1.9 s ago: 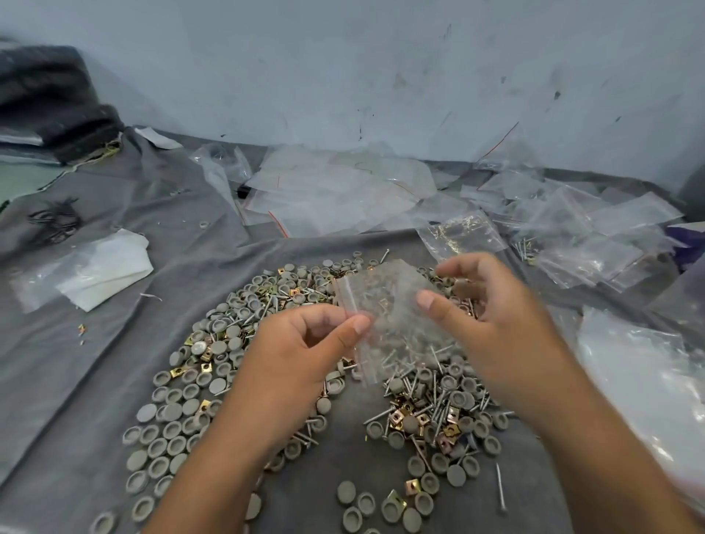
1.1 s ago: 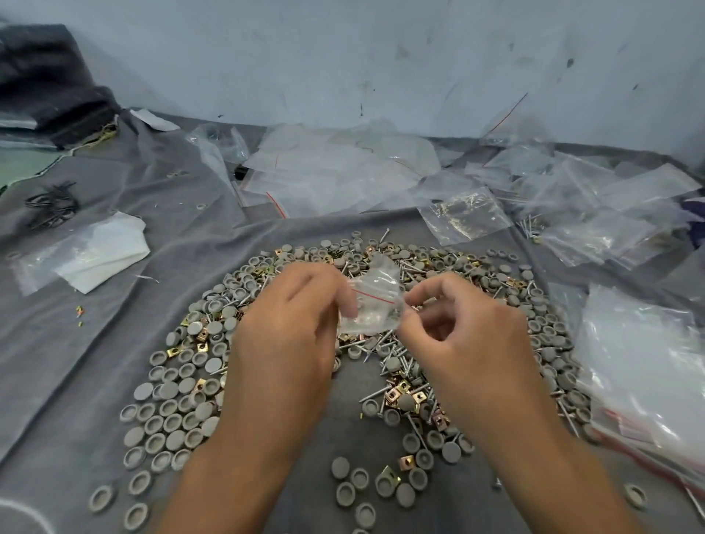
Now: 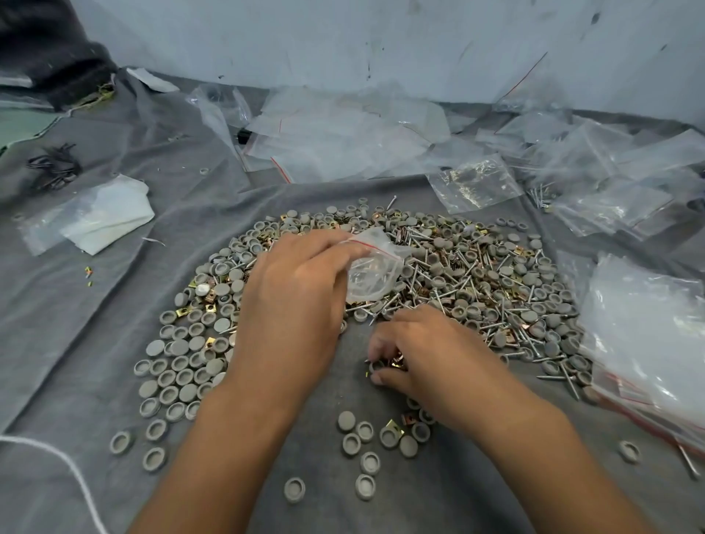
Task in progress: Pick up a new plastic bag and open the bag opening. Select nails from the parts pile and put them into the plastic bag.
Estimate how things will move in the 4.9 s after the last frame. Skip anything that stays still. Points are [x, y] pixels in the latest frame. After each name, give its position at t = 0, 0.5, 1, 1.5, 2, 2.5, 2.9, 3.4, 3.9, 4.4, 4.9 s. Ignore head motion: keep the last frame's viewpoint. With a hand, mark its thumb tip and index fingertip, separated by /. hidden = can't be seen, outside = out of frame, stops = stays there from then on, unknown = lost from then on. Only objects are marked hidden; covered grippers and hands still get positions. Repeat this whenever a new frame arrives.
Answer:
small clear zip bag: [372, 268] [371, 256] [367, 253] [378, 267] [374, 257] [361, 250] [358, 252] [366, 258] [350, 243] [352, 243] [367, 256]
grey plastic cap: [346, 421] [346, 421] [346, 409] [383, 266] hidden hidden hidden hidden hidden hidden hidden
grey plastic cap: [351, 444] [351, 444] [351, 444] [351, 444] [351, 444] [350, 438] [368, 405] [372, 271] hidden hidden hidden
grey plastic cap: [389, 436] [389, 436] [389, 436] [389, 436] [389, 436] [389, 436] [389, 436] [389, 436] [389, 436] [393, 417] hidden
left hand: [343, 265]/[360, 248] [367, 274]/[359, 232] [373, 277]/[360, 230] [401, 296]/[388, 242] [393, 285]/[373, 238] [376, 279]/[356, 234] [377, 281]/[358, 234] [389, 288]/[376, 232] [370, 273]/[347, 229] [371, 273]/[348, 229] [390, 286]/[373, 234]
right hand: [363, 375]/[370, 353] [357, 370]/[341, 375] [330, 416]/[318, 404] [394, 266]/[398, 239] [390, 272]/[409, 257] [342, 442]/[326, 417] [367, 406]/[348, 395] [380, 267]/[379, 245] [394, 466]/[363, 407] [384, 413]/[376, 404] [382, 259]/[390, 258]

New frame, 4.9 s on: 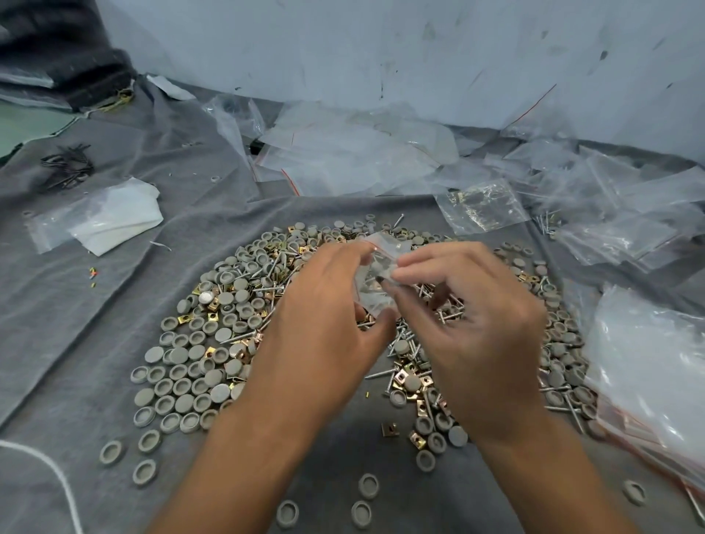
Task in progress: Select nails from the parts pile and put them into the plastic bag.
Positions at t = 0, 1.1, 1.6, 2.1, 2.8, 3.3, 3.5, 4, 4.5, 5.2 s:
small clear zip bag: [376, 275] [357, 269] [362, 273] [364, 284] [364, 277] [362, 277] [363, 277] [368, 280] [367, 279] [360, 276]
bunch of steel nails: hidden hidden [426, 301] [369, 286] hidden hidden hidden hidden hidden hidden
bunch of steel nails: hidden hidden hidden hidden hidden [410, 344] [417, 344] [416, 272] hidden hidden
left hand: [397, 307]/[383, 253] [352, 279]/[348, 243] [364, 290]/[356, 251] [383, 307]/[380, 261] [379, 299]/[364, 256] [374, 300]/[362, 256] [377, 299]/[363, 256] [381, 304]/[368, 257] [381, 303]/[366, 258] [371, 300]/[358, 254]
right hand: [392, 279]/[400, 279] [398, 349]/[405, 331] [429, 282]/[418, 296] [377, 289]/[374, 272] [389, 354]/[399, 328] [414, 342]/[413, 335] [422, 343]/[424, 341] [437, 275]/[430, 259] [400, 284]/[401, 270] [390, 333]/[398, 304]

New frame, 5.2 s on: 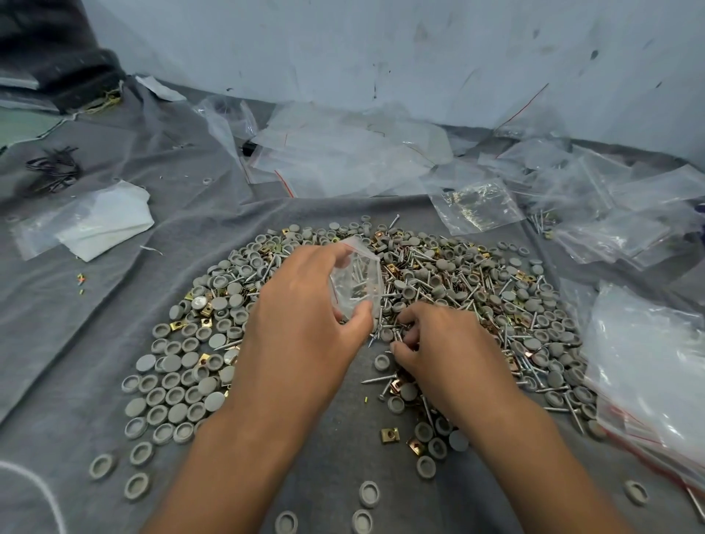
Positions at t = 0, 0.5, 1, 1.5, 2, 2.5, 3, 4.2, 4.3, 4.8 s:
right hand: [388, 335]/[396, 306] [407, 320]/[403, 309] [412, 275]/[410, 266] [417, 283]/[421, 276] [385, 399]/[379, 376] [385, 366]/[382, 362] [392, 369]/[379, 370] [399, 262]/[409, 248] [379, 273]/[388, 258] [450, 296]/[486, 227]

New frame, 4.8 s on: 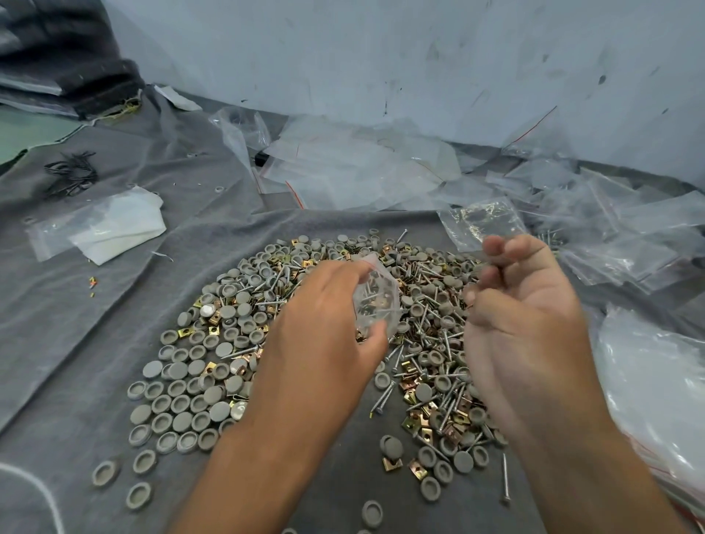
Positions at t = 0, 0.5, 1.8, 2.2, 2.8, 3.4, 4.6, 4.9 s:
right hand: [462, 316]/[501, 250] [420, 292]/[406, 272] [399, 371]/[397, 354] [409, 324]/[413, 324] [398, 300]/[403, 290] [394, 373]/[390, 343] [410, 359]/[414, 354] [393, 343]/[392, 325]

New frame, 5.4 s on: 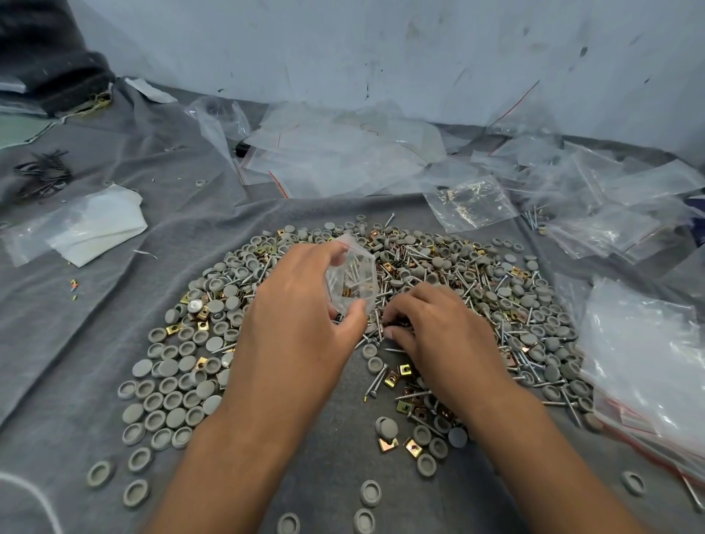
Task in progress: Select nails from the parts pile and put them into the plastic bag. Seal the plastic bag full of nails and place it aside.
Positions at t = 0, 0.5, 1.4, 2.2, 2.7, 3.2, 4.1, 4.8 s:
small clear zip bag: [351, 276] [351, 275] [348, 277] [355, 277] [354, 278] [361, 273] [379, 285] [379, 308]
left hand: [366, 300]/[351, 252] [366, 300]/[350, 252] [363, 300]/[348, 254] [366, 304]/[354, 256] [369, 303]/[356, 252] [378, 300]/[374, 244] [317, 227]/[286, 217] [394, 281]/[367, 226]
right hand: [380, 324]/[382, 313] [374, 328]/[372, 314] [396, 316]/[395, 314] [390, 272]/[386, 271] [390, 262]/[383, 248] [395, 269]/[380, 252] [433, 230]/[441, 211] [415, 256]/[413, 214]

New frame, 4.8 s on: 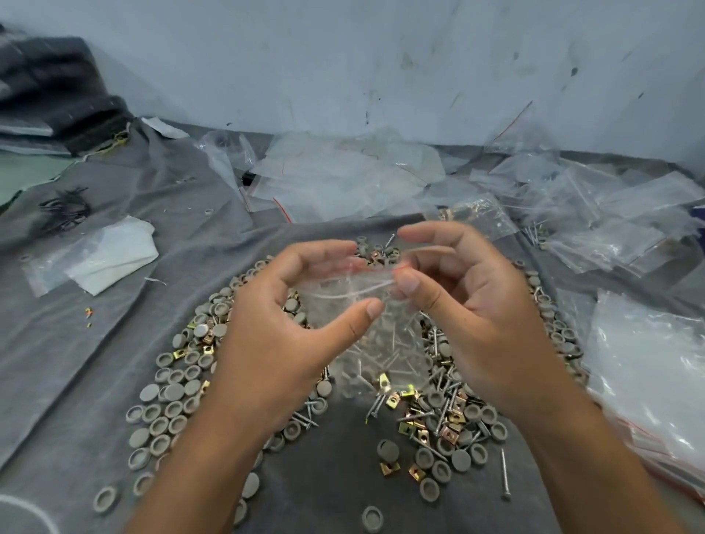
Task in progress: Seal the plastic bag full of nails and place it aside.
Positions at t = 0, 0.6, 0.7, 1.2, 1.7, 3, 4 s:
small clear zip bag: [369, 328] [362, 336] [365, 336] [367, 345] [390, 325] [388, 337] [385, 335]
left hand: [382, 301]/[356, 250] [382, 310]/[348, 256] [387, 310]/[351, 257] [386, 310]/[349, 258] [370, 296]/[340, 251] [380, 297]/[350, 249] [381, 297]/[336, 243]
right hand: [401, 277]/[398, 237] [387, 301]/[396, 261] [390, 300]/[400, 260] [387, 312]/[395, 272] [422, 286]/[436, 254] [389, 299]/[417, 240] [390, 296]/[424, 252]

